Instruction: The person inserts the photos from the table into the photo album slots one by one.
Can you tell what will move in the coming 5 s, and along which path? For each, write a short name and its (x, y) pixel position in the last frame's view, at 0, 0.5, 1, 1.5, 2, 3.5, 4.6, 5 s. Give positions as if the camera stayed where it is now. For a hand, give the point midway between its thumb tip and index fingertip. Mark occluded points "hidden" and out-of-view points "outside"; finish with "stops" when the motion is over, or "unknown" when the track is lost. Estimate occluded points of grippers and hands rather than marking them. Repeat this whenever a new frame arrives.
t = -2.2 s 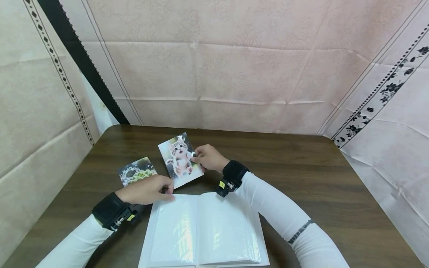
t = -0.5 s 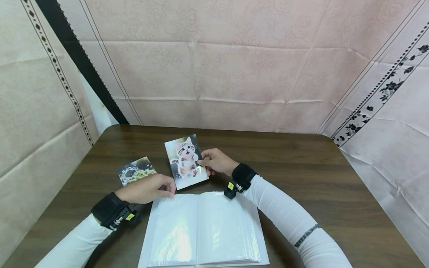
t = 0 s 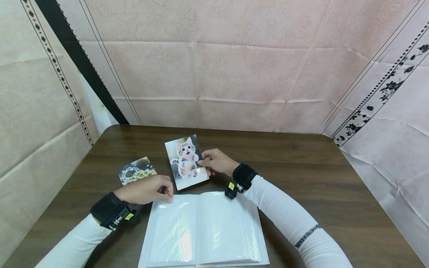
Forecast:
kitten photo: (186, 162) (186, 162) (184, 164) (184, 165) (182, 167) (179, 169) (177, 170) (176, 171)
left hand: (170, 200) (169, 198) (170, 195) (171, 194) (170, 194) (164, 189) (169, 192) (173, 196)
right hand: (198, 164) (198, 164) (196, 166) (195, 167) (194, 169) (190, 172) (188, 174) (187, 175)

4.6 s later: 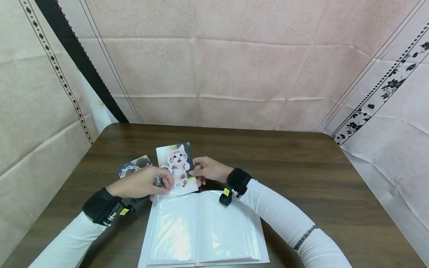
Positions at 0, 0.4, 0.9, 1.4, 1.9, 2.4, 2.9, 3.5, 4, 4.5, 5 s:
kitten photo: (177, 169) (176, 170) (176, 171) (177, 180) (177, 172) (178, 174) (178, 173) (177, 173) (176, 176) (178, 175) (179, 173)
left hand: (169, 191) (173, 195) (174, 199) (176, 207) (177, 195) (179, 198) (179, 197) (181, 201) (180, 201) (173, 198) (170, 196)
right hand: (188, 173) (187, 173) (187, 174) (187, 182) (186, 175) (188, 176) (187, 175) (187, 176) stops

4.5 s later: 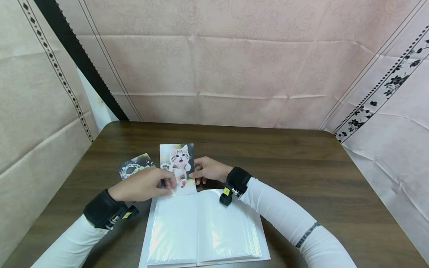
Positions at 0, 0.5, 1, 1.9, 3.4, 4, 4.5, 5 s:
kitten photo: (178, 170) (179, 168) (179, 171) (180, 172) (182, 180) (181, 183) (180, 188) (181, 190)
right hand: (187, 174) (189, 174) (189, 176) (187, 151) (188, 159) (187, 162) (186, 166) (186, 168)

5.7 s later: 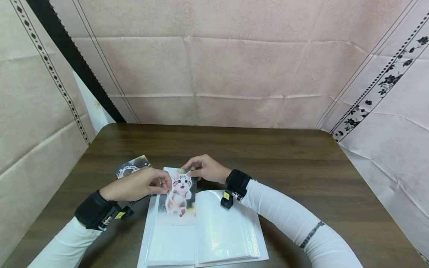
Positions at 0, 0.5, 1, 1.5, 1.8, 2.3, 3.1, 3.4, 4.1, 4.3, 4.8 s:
kitten photo: (178, 196) (177, 201) (176, 206) (175, 210) (175, 212) (174, 216) (173, 222) (173, 224) (172, 228) stops
right hand: (183, 173) (184, 177) (184, 180) (184, 184) (184, 186) (183, 189) (183, 189) (184, 189) (194, 192) (199, 192) (210, 194)

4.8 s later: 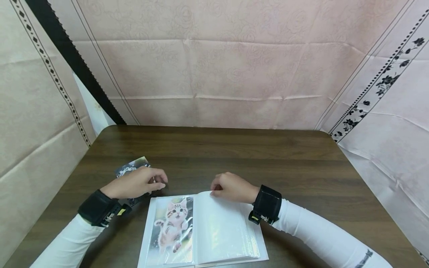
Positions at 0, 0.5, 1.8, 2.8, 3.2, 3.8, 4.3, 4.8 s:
succulent plant photo: (138, 179) (138, 179) (140, 178) (147, 166) (159, 158) (190, 158) (201, 159) (204, 159)
left hand: (164, 186) (146, 173) (126, 169) (131, 155) (143, 149) (173, 150) (183, 153) (186, 155)
right hand: (210, 194) (215, 194) (220, 195) (220, 194) (221, 194) (222, 193) stops

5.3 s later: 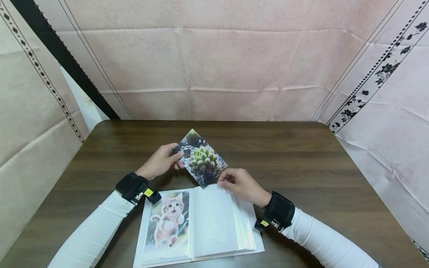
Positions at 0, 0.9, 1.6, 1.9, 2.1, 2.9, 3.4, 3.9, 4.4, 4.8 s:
left hand: (182, 153) (183, 155) (184, 154) (184, 154) (185, 155) (190, 153) (189, 151) (188, 151) (191, 148) (191, 145)
right hand: (217, 184) (222, 182) (223, 181) stops

